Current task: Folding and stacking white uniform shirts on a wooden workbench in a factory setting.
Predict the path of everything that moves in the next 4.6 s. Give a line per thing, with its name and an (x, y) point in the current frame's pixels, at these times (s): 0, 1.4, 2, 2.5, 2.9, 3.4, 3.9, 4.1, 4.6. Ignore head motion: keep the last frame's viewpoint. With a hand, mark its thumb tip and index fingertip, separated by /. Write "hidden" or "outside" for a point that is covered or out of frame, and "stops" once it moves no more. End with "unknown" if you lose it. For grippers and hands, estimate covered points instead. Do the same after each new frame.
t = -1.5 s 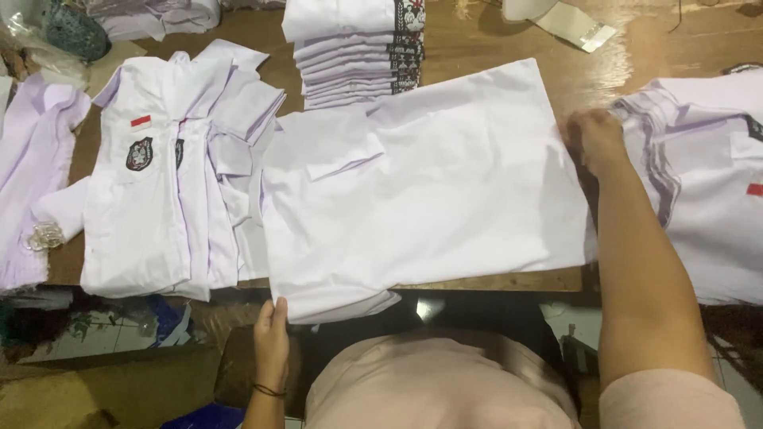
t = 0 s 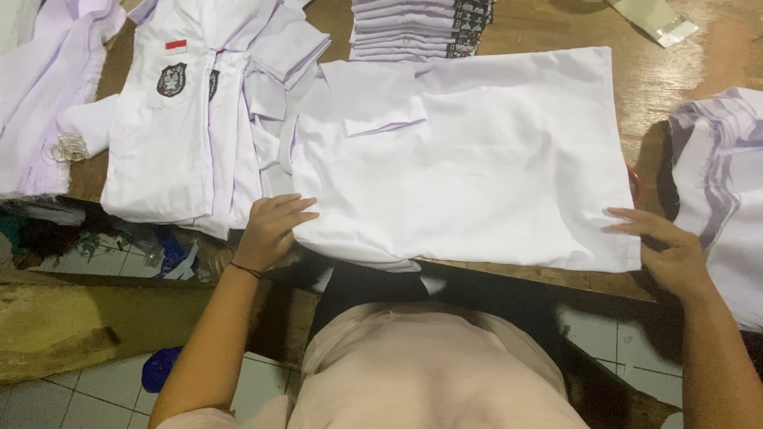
white uniform shirt: (459, 164) (457, 148) stops
left hand: (295, 223)/(315, 217) (291, 189)/(293, 201) (293, 184)/(296, 195) (302, 190)/(304, 172) (292, 174)/(293, 177) (298, 172)/(298, 174) (306, 176)/(317, 166) (314, 182)/(325, 173) (312, 146)/(306, 130)
right hand: (624, 240)/(611, 232) (628, 186)/(650, 194) (633, 195)/(641, 206) (620, 181)/(635, 186) (633, 177)/(641, 194) (623, 178)/(626, 172) (478, 197)/(471, 169) (423, 201)/(400, 183) (415, 138)/(414, 139)

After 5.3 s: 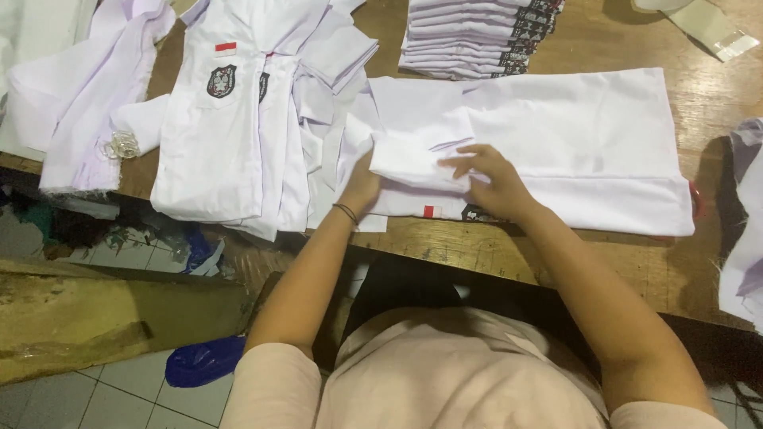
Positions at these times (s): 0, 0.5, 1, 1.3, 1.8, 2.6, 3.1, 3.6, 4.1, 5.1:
white uniform shirt: (513, 153) (515, 152) (516, 146) (520, 146) (517, 149) (523, 159) (520, 169) (512, 163) (507, 164) (509, 156)
left hand: (394, 151)/(398, 145) (374, 158)/(365, 129) (425, 179)/(423, 152) (391, 107)/(371, 84) (388, 72)/(390, 63) (383, 140)/(377, 121) (375, 104)/(374, 104) (363, 95)/(360, 95) (356, 99)/(367, 97) (360, 115)/(362, 94)
right hand: (459, 178)/(457, 176) (462, 208)/(447, 200) (515, 207)/(503, 184) (677, 114)/(673, 107) (650, 76)/(651, 80) (694, 148)/(701, 145) (668, 111)/(682, 130) (670, 111)/(678, 143) (669, 111)/(678, 145) (627, 123)/(624, 109)

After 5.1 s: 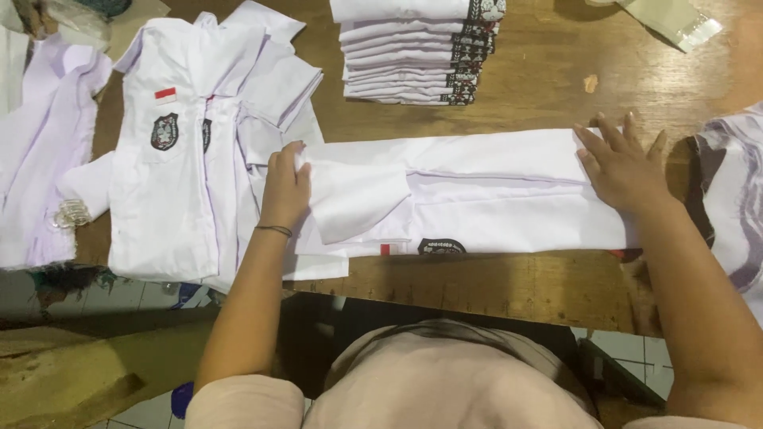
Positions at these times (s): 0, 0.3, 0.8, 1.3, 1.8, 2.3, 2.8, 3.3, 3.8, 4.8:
white uniform shirt: (463, 194) (460, 198) (453, 207) (447, 214) (453, 208) (459, 205) (465, 203) (477, 201) (470, 196) (479, 195)
left hand: (302, 168)/(303, 144) (305, 216)/(324, 200) (314, 221)/(322, 216) (320, 228)/(321, 213) (319, 234)/(333, 226) (322, 209)/(311, 227) (368, 206)/(362, 178) (376, 205)/(368, 176) (326, 141)/(315, 139) (408, 162)/(400, 138)
right hand: (581, 149)/(579, 129) (456, 190)/(430, 179) (386, 203)/(375, 190) (395, 216)/(383, 184) (404, 225)/(387, 216) (396, 186)/(400, 168) (378, 211)/(381, 185) (533, 184)/(551, 158) (614, 116)/(629, 122) (424, 161)/(426, 136)

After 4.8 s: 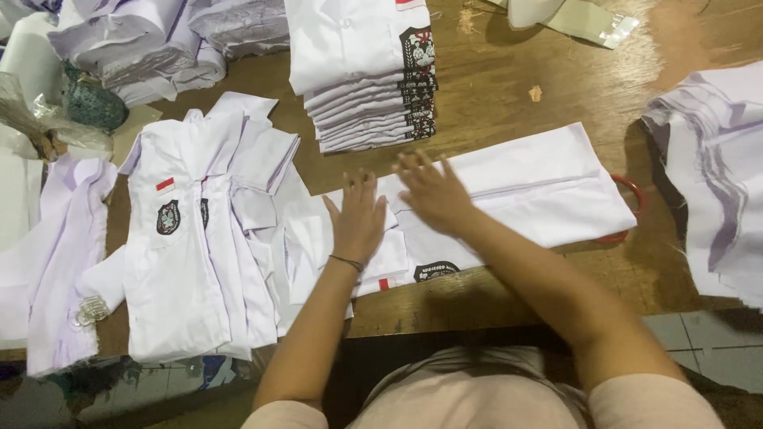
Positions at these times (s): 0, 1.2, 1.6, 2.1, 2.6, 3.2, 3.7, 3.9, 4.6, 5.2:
white uniform shirt: (455, 212) (450, 218) (444, 224) (411, 234) (408, 232) (407, 230) (411, 230) (409, 230) (407, 230) (402, 227)
left hand: (383, 196)/(373, 177) (479, 225)/(483, 201) (543, 226)/(531, 192) (467, 158)/(479, 156) (458, 190)/(432, 163) (451, 192)/(445, 160) (507, 245)/(502, 209) (499, 239)/(501, 208) (454, 223)/(470, 217) (484, 228)/(457, 194)
right hand: (398, 192)/(396, 170) (597, 173)/(618, 179) (591, 174)/(604, 175) (503, 193)/(512, 179) (482, 279)/(482, 242) (535, 250)/(512, 239) (525, 264)/(513, 236) (522, 262)/(514, 233) (512, 264)/(506, 233) (501, 207)/(508, 176)

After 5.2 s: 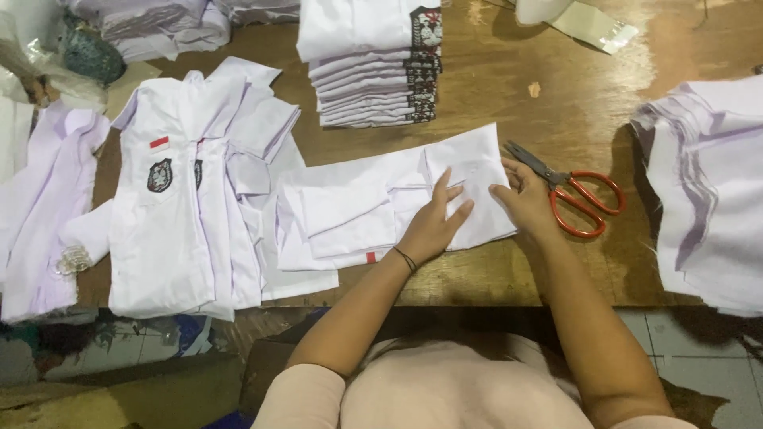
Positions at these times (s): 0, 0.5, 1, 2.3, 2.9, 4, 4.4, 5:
white uniform shirt: (393, 200) (342, 207) (320, 205) (329, 205) (324, 208) (327, 210) (336, 210) (334, 210)
left hand: (473, 203)/(450, 171) (338, 182)/(345, 174) (286, 200)/(296, 194) (293, 223)/(293, 199) (341, 245)/(325, 215) (350, 204)/(328, 176) (331, 188)/(312, 166) (330, 188)/(317, 171)
right hand: (490, 190)/(499, 161) (353, 220)/(344, 161) (332, 273)/(323, 231) (397, 251)/(392, 232) (388, 259)/(364, 239) (350, 138)/(342, 134) (365, 161)/(363, 150) (371, 250)/(356, 213)

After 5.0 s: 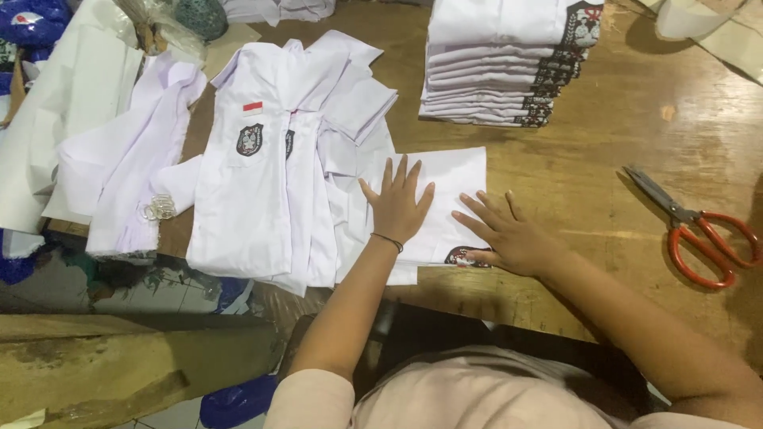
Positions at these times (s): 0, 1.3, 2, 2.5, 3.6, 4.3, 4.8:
white uniform shirt: (432, 207) (476, 204) (519, 255) (517, 255) (515, 251) stops
left hand: (433, 183)/(418, 163) (372, 226)/(340, 210) (460, 212)/(453, 185) (460, 197)/(457, 194) (458, 197)/(458, 184) (447, 196)/(440, 185) (448, 191)/(448, 186)
right hand: (466, 256)/(455, 215) (532, 185)/(526, 163) (574, 232)/(586, 223) (569, 197)/(561, 192) (549, 196)/(547, 180) (509, 292)/(515, 261) (507, 316)/(511, 272)

